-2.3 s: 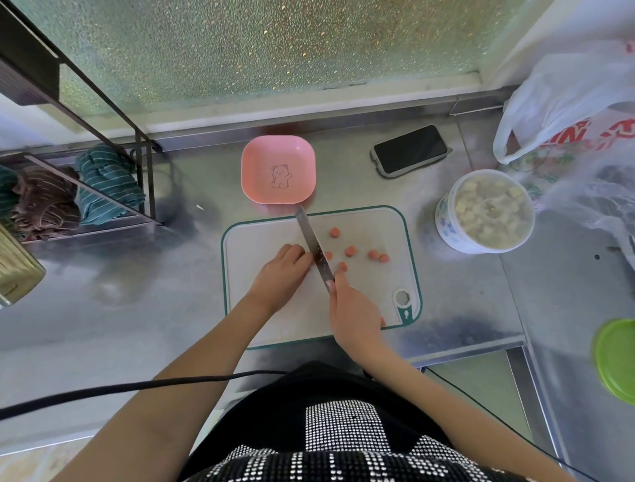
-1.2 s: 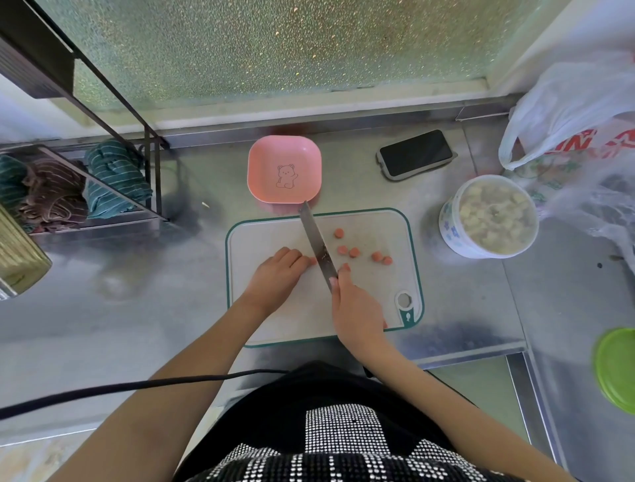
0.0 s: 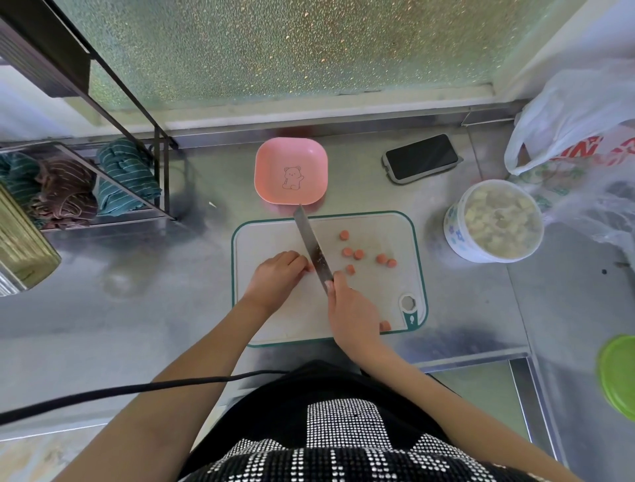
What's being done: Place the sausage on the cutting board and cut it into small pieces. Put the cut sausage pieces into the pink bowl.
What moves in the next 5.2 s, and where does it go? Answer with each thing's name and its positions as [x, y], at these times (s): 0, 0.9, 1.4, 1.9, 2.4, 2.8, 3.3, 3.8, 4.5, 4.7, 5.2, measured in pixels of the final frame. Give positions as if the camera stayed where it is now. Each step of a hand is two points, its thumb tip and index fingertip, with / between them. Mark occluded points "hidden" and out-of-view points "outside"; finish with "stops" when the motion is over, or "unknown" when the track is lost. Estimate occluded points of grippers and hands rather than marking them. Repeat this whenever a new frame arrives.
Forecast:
cleaver with black handle: [316, 254] [313, 261] [345, 275] [347, 266] [350, 266] [371, 271] [402, 258] [415, 270] [407, 273] [373, 271] [370, 270]
pink sausage pieces: [351, 255] [352, 251] [379, 262] [379, 262] [379, 262] [379, 262] [379, 262] [379, 262] [379, 262] [360, 248] [353, 254]
left hand: [300, 276]/[301, 271] [302, 274]/[302, 268] [300, 260]/[308, 253] [301, 217]/[326, 230] [322, 244]/[330, 239] [314, 238]/[332, 244] [305, 246]/[313, 237] [316, 235]/[325, 203] [322, 250]/[326, 231] [339, 248]/[336, 227] [358, 260]/[354, 240]
right hand: [330, 280]/[336, 271] [325, 284]/[329, 277] [358, 280]/[354, 296] [357, 264]/[340, 267] [360, 263]/[344, 267] [377, 276]/[380, 270] [406, 275]/[409, 270] [420, 284]/[417, 281] [408, 284]/[404, 290] [379, 283]/[377, 293] [370, 284]/[365, 292]

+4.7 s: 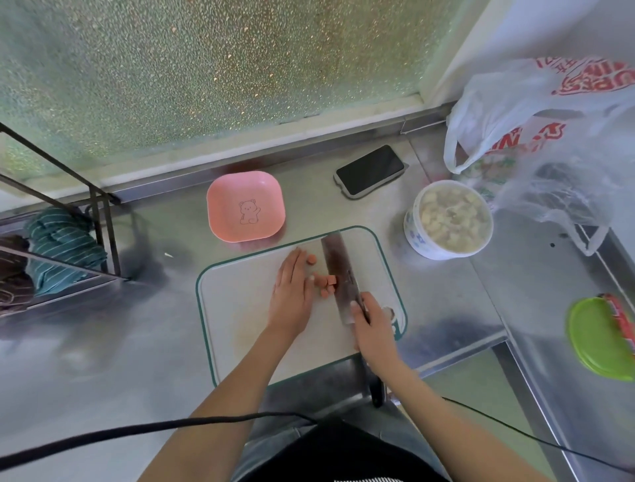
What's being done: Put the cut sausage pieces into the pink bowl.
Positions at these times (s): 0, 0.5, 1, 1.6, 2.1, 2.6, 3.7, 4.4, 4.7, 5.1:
cleaver with black handle: [346, 291] [343, 290] [367, 283] [345, 293] [337, 286] [292, 237] [353, 233] [342, 289] [332, 306] [318, 260]
pink sausage pieces: [324, 281] [323, 281] [316, 277] [321, 278] [327, 276] [277, 220] [240, 208] stops
left hand: [308, 274]/[303, 252] [330, 282]/[323, 262] [350, 339]/[336, 322] [319, 282]/[311, 268] [332, 269]/[319, 247] [278, 214]/[264, 193] [316, 311]/[278, 275] [325, 283]/[290, 276] [314, 285]/[287, 273] [298, 226]/[273, 212]
right hand: [355, 302]/[355, 312] [346, 304]/[342, 314] [372, 289]/[366, 292] [354, 299]/[356, 310] [341, 304]/[342, 319] [292, 243]/[290, 253] [360, 237]/[365, 246] [351, 294]/[359, 304] [342, 315]/[342, 330] [322, 264]/[318, 280]

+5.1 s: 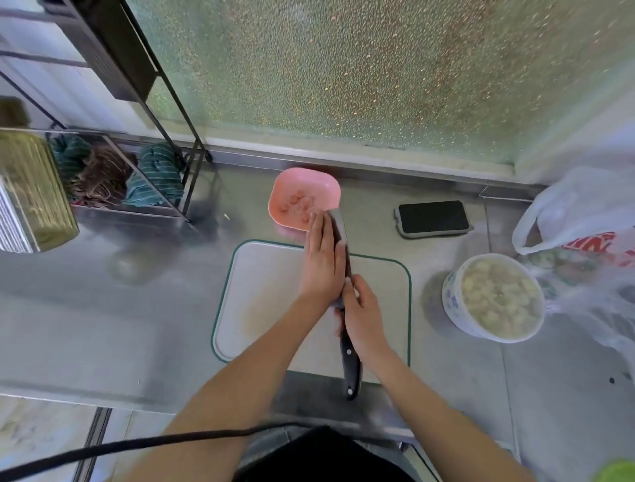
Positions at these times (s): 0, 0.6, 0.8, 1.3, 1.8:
cleaver with black handle: [345, 273] [337, 222] [341, 226] [356, 273] [334, 295]
left hand: [340, 236]/[324, 215] [298, 206]/[294, 179] [288, 228]/[295, 204] [294, 298]/[291, 276] [270, 302]/[278, 272]
right hand: [347, 278]/[337, 291] [344, 219]/[345, 234] [348, 224]/[348, 242] [362, 279]/[365, 294] [353, 330]/[356, 313]

